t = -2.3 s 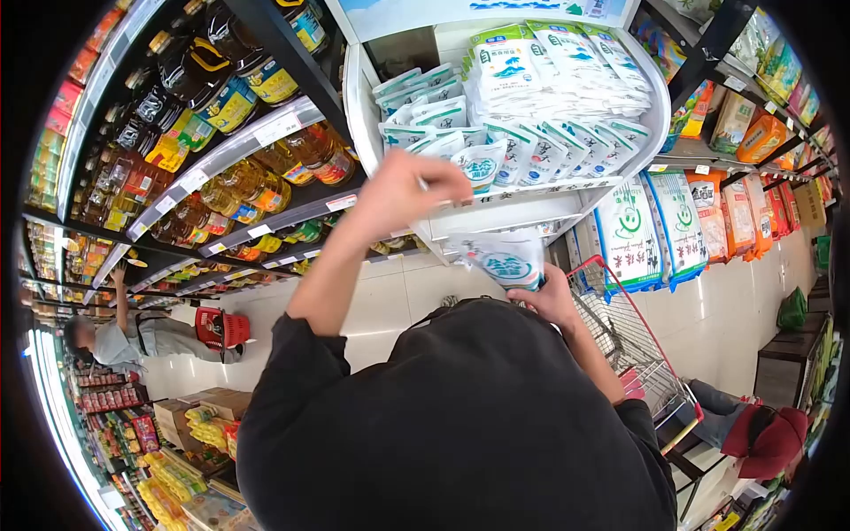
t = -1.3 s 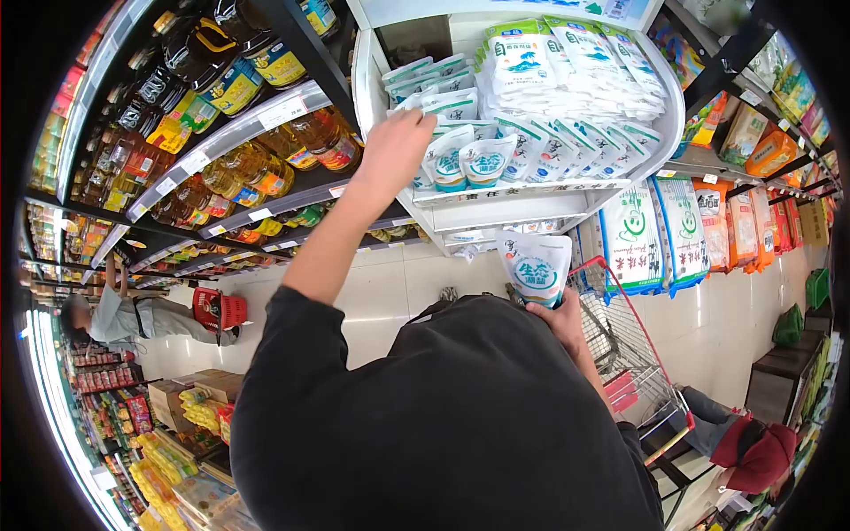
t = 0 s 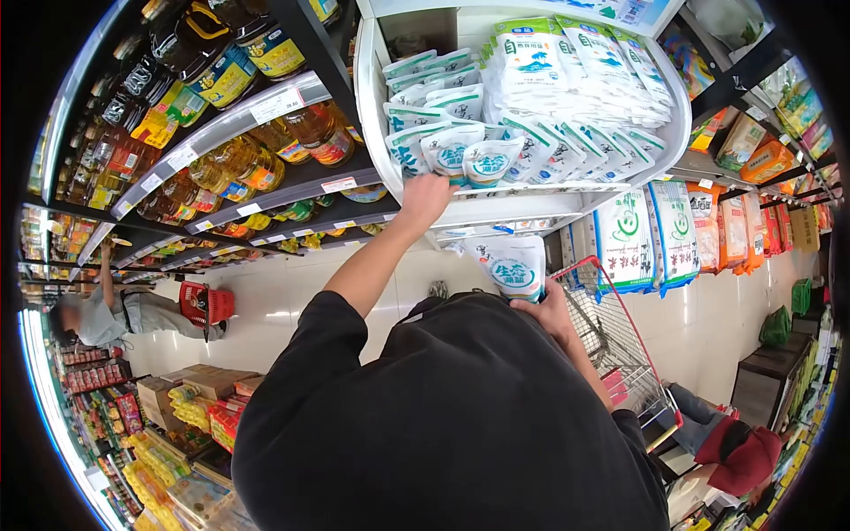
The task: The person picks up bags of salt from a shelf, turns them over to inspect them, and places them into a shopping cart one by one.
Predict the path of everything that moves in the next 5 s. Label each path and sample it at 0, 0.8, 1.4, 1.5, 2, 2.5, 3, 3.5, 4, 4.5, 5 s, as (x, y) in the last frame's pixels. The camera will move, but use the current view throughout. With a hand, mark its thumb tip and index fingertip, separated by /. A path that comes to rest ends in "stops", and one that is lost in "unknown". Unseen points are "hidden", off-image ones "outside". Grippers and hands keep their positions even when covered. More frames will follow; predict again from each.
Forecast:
white salt pouch with round teal logo: (514, 267) (508, 256) (480, 266) (477, 253) (432, 168) (431, 158) (431, 169) (423, 166) stops
left hand: (457, 189)/(439, 192) (453, 229)/(449, 212) (465, 271)/(457, 260) (465, 256)/(456, 247) (418, 155)/(420, 155) (419, 155)/(419, 153) (420, 154)/(420, 156) (476, 148)/(472, 140) (512, 225)/(519, 213) (454, 321)/(453, 308) (455, 336)/(450, 327)
right hand: (512, 305)/(518, 284) (504, 292)/(509, 273) (485, 293)/(487, 262) (483, 287)/(485, 257) (452, 238)/(453, 227) (432, 196)/(430, 196) (460, 233)/(461, 227) (526, 311)/(529, 309) (546, 371)/(544, 372) (546, 324)/(544, 334) (535, 311)/(534, 327)

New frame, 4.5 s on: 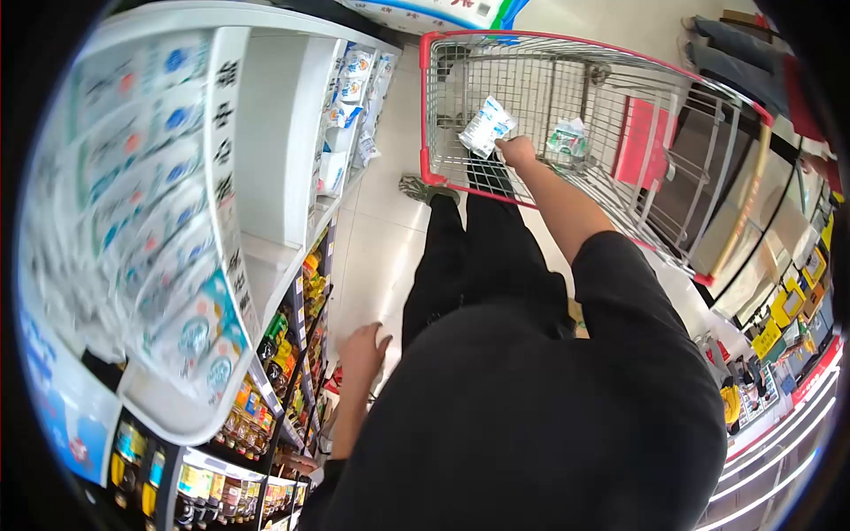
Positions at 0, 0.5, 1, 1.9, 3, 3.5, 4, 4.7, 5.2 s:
white salt bag with black calligraphy: (486, 127) (489, 125) (477, 175) (279, 416) (276, 473) (259, 463) (269, 455) (64, 327) (57, 314)
left hand: (390, 337)/(379, 325) (420, 314)/(411, 305) (383, 321)/(372, 303) (237, 445)/(225, 433) (314, 502)/(281, 476) (271, 488)/(250, 464) (264, 477)/(244, 456) unknown
right hand: (495, 139)/(508, 145) (475, 131)/(497, 139) (502, 197)/(453, 164) (330, 462)/(308, 439) (319, 486)/(302, 463) (308, 484)/(277, 460) (308, 470)/(292, 441) (318, 444)/(308, 419) (321, 430)/(314, 406)

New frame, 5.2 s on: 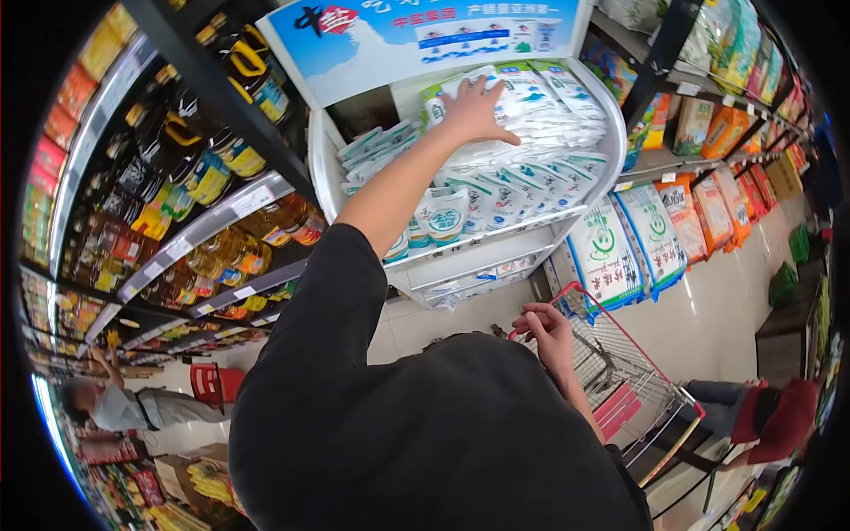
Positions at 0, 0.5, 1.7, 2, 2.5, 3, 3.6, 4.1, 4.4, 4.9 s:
white salt bag with black calligraphy: (473, 96) (489, 113) (552, 290) (556, 287) (553, 288) (547, 293) (605, 307) (580, 298) (553, 287) (539, 283)
left hand: (513, 146)/(501, 83) (496, 137)/(505, 108) (531, 329)/(534, 315) (534, 328)/(533, 321) (524, 324)/(525, 316) (531, 323)/(529, 308) (591, 328)/(588, 314) (567, 316)/(566, 304) (538, 305)/(544, 295) (516, 303)/(524, 292)
right hand: (530, 314)/(524, 309) (519, 319)/(515, 314) (584, 292)/(543, 268) (563, 294)/(560, 275) (568, 291)/(563, 273) (567, 285)/(555, 280) (636, 294)/(621, 292) (625, 280)/(606, 276) (614, 276)/(588, 267) (586, 288)/(571, 276)

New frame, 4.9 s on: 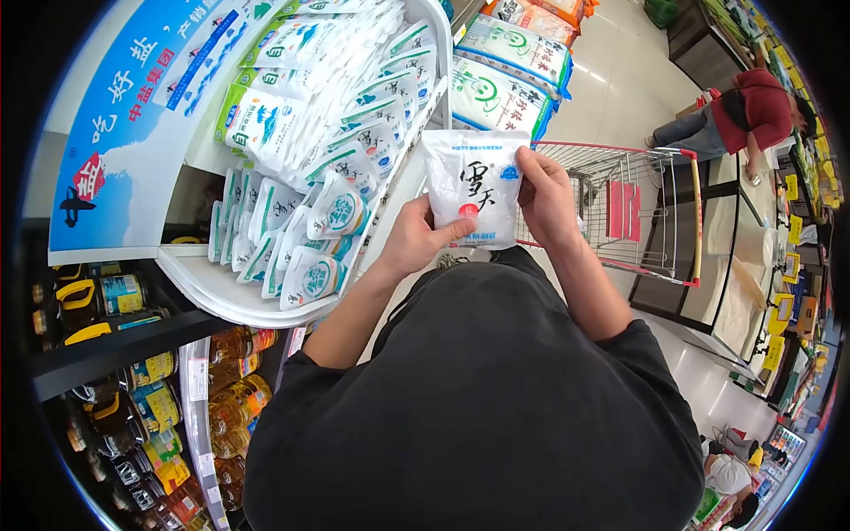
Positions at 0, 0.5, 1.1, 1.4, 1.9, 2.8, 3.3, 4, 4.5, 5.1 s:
white salt bag with black calligraphy: (474, 187) (468, 191) (625, 163) (644, 172) (630, 164) (628, 138) (576, 134) (598, 139) (480, 155) (431, 124)
left hand: (473, 225)/(469, 206) (468, 215)/(468, 200) (532, 182)/(532, 178) (558, 186)/(554, 184) (517, 160)/(548, 154) (499, 138)/(555, 157) (490, 145)/(524, 141) (549, 183)/(526, 161) (466, 180)/(452, 177) (425, 142)/(403, 144)
right hand: (523, 150)/(497, 152) (523, 156)/(500, 157) (569, 165)/(549, 163) (582, 187)/(567, 182) (586, 256)/(575, 204) (577, 233)/(570, 220) unknown

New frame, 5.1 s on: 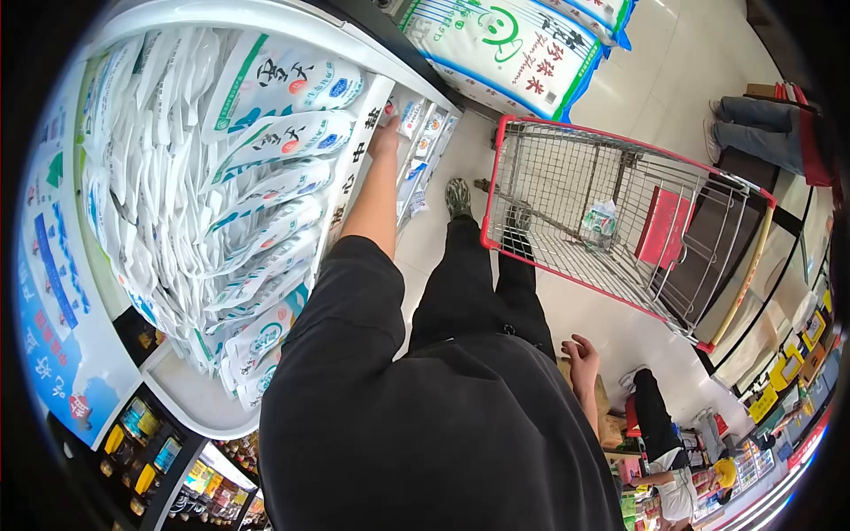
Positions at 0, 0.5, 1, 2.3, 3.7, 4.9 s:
white salt pouch with green top stripe: (249, 313) (249, 313) (249, 313) (249, 313) (317, 433) (317, 428)
left hand: (400, 120)/(372, 121) (402, 124)/(370, 116) (439, 113)/(394, 99) (382, 357)/(373, 345) (366, 449)/(339, 411) (374, 435)/(352, 392)
right hand: (571, 344)/(572, 336) (574, 343)/(575, 335) (574, 361)/(573, 357) (481, 279)/(482, 266) (312, 460)/(301, 461) (322, 485)/(320, 465)

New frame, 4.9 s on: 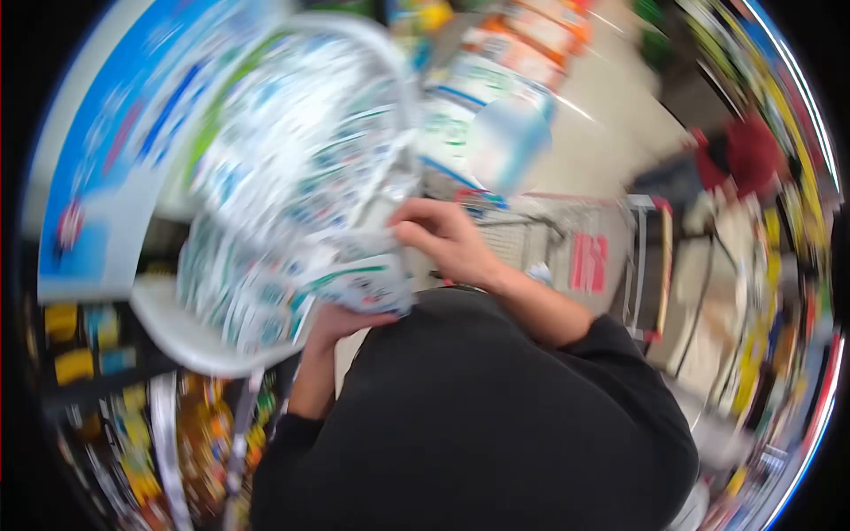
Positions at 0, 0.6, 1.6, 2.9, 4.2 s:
white salt pouch with green top stripe: (360, 275) (495, 254) (619, 225) (647, 200) (522, 230)
left hand: (392, 324)/(384, 271) (496, 281)/(513, 248) (385, 329)/(380, 328) (417, 310)/(410, 310) (388, 368)/(389, 370)
right hand: (395, 235)/(390, 235) (544, 257)/(549, 252) (623, 226)/(622, 232) (639, 217)/(638, 216) (528, 242)/(532, 245)

